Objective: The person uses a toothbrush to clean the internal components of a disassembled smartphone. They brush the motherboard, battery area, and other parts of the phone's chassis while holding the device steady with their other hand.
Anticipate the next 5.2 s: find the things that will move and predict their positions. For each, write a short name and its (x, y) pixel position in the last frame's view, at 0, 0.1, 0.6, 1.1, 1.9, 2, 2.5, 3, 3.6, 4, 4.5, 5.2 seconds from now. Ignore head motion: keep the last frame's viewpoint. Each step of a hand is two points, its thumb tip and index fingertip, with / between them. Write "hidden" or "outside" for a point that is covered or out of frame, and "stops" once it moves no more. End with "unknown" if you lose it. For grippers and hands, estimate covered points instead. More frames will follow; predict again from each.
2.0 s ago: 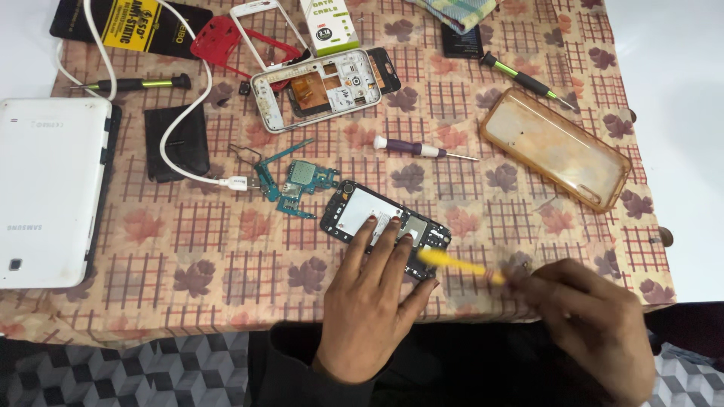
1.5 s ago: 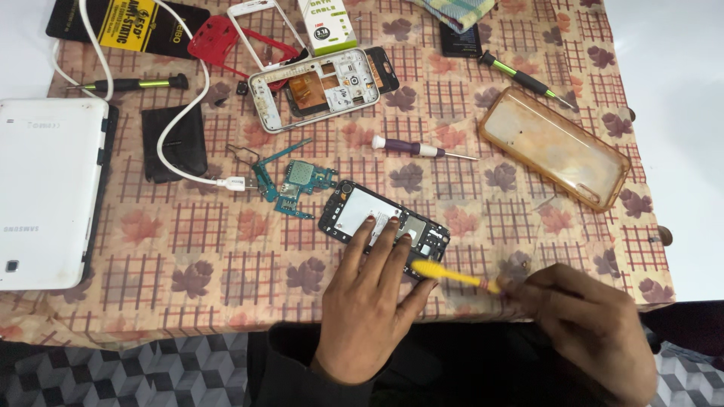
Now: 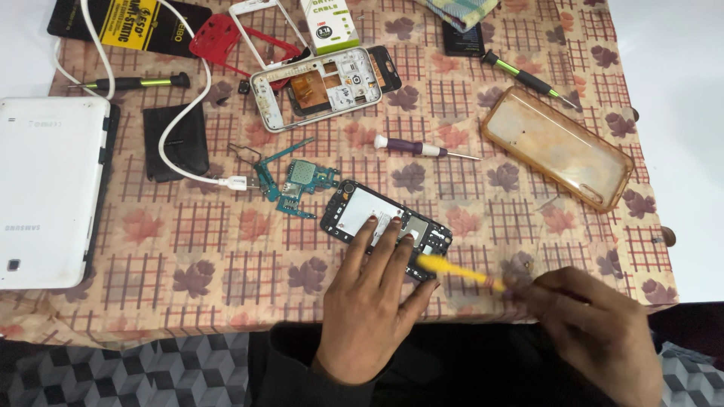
yellow and purple toothbrush: (493, 282) (499, 266) (501, 263) (494, 279) (494, 272) (497, 259) (484, 280) (496, 255) (508, 194) (449, 181) (439, 190) (427, 210)
black opened smartphone chassis: (387, 230) (387, 230) (387, 230) (387, 230) (387, 230) (387, 230) (387, 230) (391, 235) (394, 217) (383, 210) stops
left hand: (433, 284)/(405, 242) (434, 286)/(405, 242) (434, 285)/(407, 241) (435, 284)/(407, 242) (432, 283)/(406, 241) (434, 284)/(406, 241) (434, 282)/(404, 230) (436, 287)/(399, 225) (390, 266)/(405, 226) (386, 278)/(388, 251) (389, 285)/(384, 251) (392, 285)/(384, 253)
right hand: (540, 309)/(518, 284) (554, 303)/(529, 266) (549, 299)/(531, 267) (537, 302)/(526, 284) (545, 301)/(523, 279) (544, 296)/(527, 277) (526, 308)/(504, 294) (521, 287)/(513, 269) (547, 194)/(515, 184) (488, 192)/(473, 180) (465, 202)/(448, 191) (460, 223)/(443, 206)

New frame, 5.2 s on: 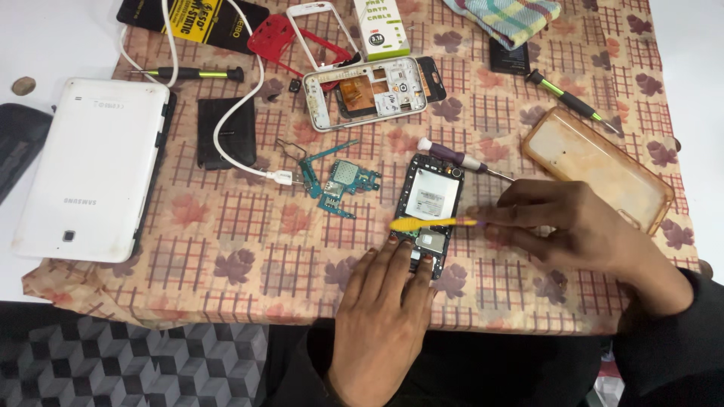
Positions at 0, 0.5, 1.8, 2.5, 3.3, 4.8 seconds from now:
yellow and purple toothbrush: (466, 222) (485, 167) (471, 224) (493, 180) (476, 230) (477, 226)
purple and white screwdriver: (462, 159) (460, 150) (492, 152) stops
left hand: (430, 292)/(423, 260) (430, 292)/(424, 258) (431, 291)/(424, 258) (429, 294)/(426, 261) (428, 294)/(426, 258) (444, 306)/(440, 263)
right hand: (499, 237)/(483, 219) (517, 189)/(508, 173) (504, 241)/(489, 225) (522, 202)/(515, 186) (514, 234)/(488, 226) (515, 239)/(491, 222)

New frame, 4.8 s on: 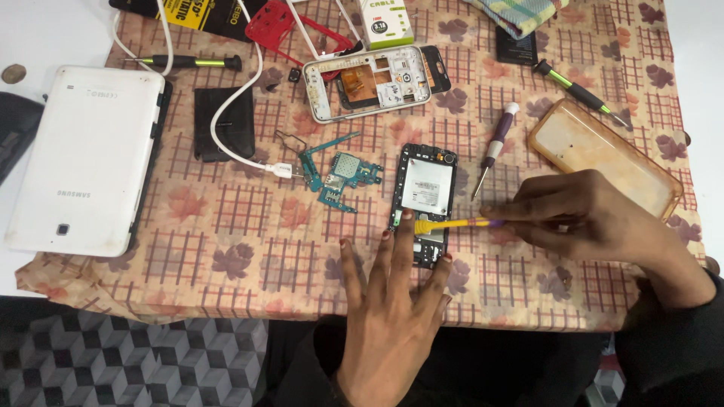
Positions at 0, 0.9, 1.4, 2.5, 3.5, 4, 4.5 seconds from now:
left hand: (446, 304)/(443, 261) (447, 303)/(444, 258) (447, 305)/(445, 258) (445, 306)/(445, 258) (463, 331)/(452, 276) (466, 330)/(468, 262) (469, 330)/(448, 242)
right hand: (518, 236)/(495, 218) (525, 231)/(500, 226) (515, 222)/(498, 206) (524, 227)/(507, 231) (535, 226)/(509, 220) (526, 229)/(506, 215) (523, 228)/(500, 222)

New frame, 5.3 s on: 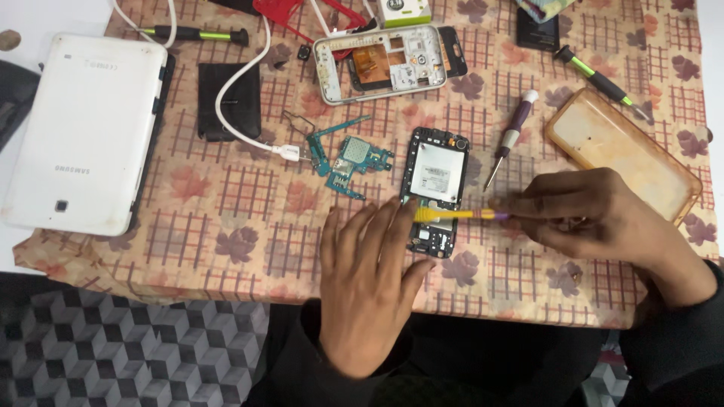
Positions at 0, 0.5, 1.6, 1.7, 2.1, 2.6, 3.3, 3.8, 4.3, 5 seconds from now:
yellow and purple toothbrush: (484, 214) (481, 217) (482, 222) (487, 215) (513, 196) (517, 216) (533, 161) (506, 163) (498, 152) (515, 143)
left hand: (433, 263)/(407, 202) (438, 260)/(403, 187) (442, 259)/(403, 184) (441, 260)/(405, 185) (439, 259)/(406, 192) (440, 260)/(419, 220) (437, 258)/(418, 226) (452, 264)/(450, 233) (462, 269)/(450, 239) (459, 281)/(430, 257)
right hand: (527, 222)/(510, 212) (522, 229)/(521, 230) (519, 228)/(522, 230) (525, 219)/(523, 223) (568, 207)/(549, 197) (575, 213)/(550, 208) (586, 170)/(566, 162) (544, 178)/(528, 167) (537, 173)/(531, 157) (553, 166)/(538, 148)

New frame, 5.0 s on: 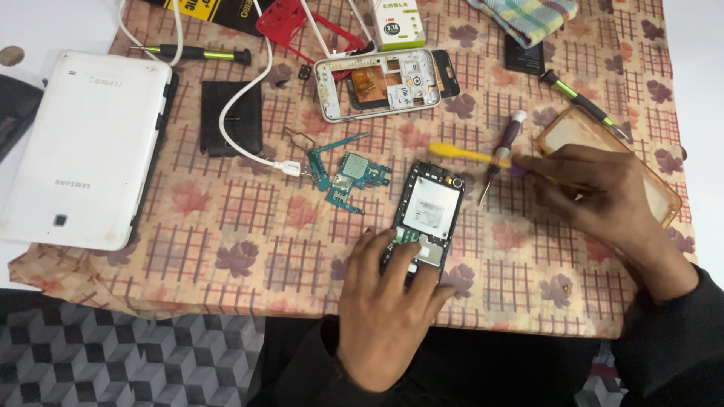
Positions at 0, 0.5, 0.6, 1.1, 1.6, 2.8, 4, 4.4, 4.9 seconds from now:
yellow and purple toothbrush: (501, 163) (508, 193) (505, 199) (501, 189) (504, 187) (505, 219) (524, 185) (496, 201) (502, 162)
black opened smartphone chassis: (425, 220) (391, 230) (383, 224) (379, 223) (379, 223) (379, 223) (439, 213) (449, 214) (448, 213)
teal motherboard with metal shield: (358, 179) (356, 169) (351, 160) stops
narrow L-shaped teal circuit board: (317, 159) (319, 152) (312, 146) stops
left hand: (453, 296)/(425, 273) (356, 287)/(378, 263) (343, 268)/(368, 247) (429, 278)/(435, 253) (430, 281)/(436, 253) (430, 276)/(434, 251) (414, 285)/(424, 264) (462, 286)/(455, 263) (469, 306)/(452, 262)
right hand: (538, 185)/(523, 168) (543, 200)/(527, 187) (549, 209)/(535, 199) (548, 199)/(531, 182) (544, 202)/(530, 185) (538, 222)/(521, 211) (565, 193)/(548, 178) (536, 214)/(515, 199) (542, 182)/(527, 164)

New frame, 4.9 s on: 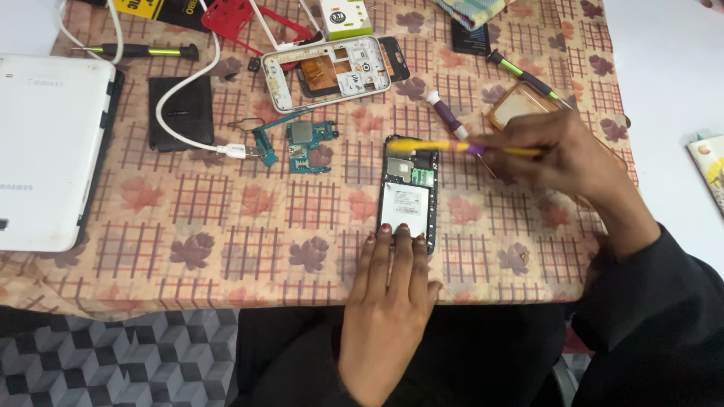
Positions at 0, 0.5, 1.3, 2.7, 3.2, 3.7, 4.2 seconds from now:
yellow and purple toothbrush: (459, 146) (497, 144) (490, 167) (459, 117) stops
black opened smartphone chassis: (408, 196) (408, 196) (406, 192) (404, 202) (413, 214) stops
purple and white screwdriver: (458, 129) (458, 129) (458, 129) (458, 129) (456, 136) (454, 161) (450, 133)
left hand: (434, 285)/(415, 242) (430, 281)/(412, 243) (413, 258)/(402, 234) (386, 258)/(397, 240) (409, 271)/(414, 255) (433, 269)/(415, 258) (372, 232)/(364, 224)
right hand: (498, 163)/(483, 147) (538, 155)/(523, 141) (528, 173)/(513, 161) (483, 138)/(483, 115) (467, 156)/(471, 135) (470, 163)/(468, 151) (445, 143)/(446, 131)

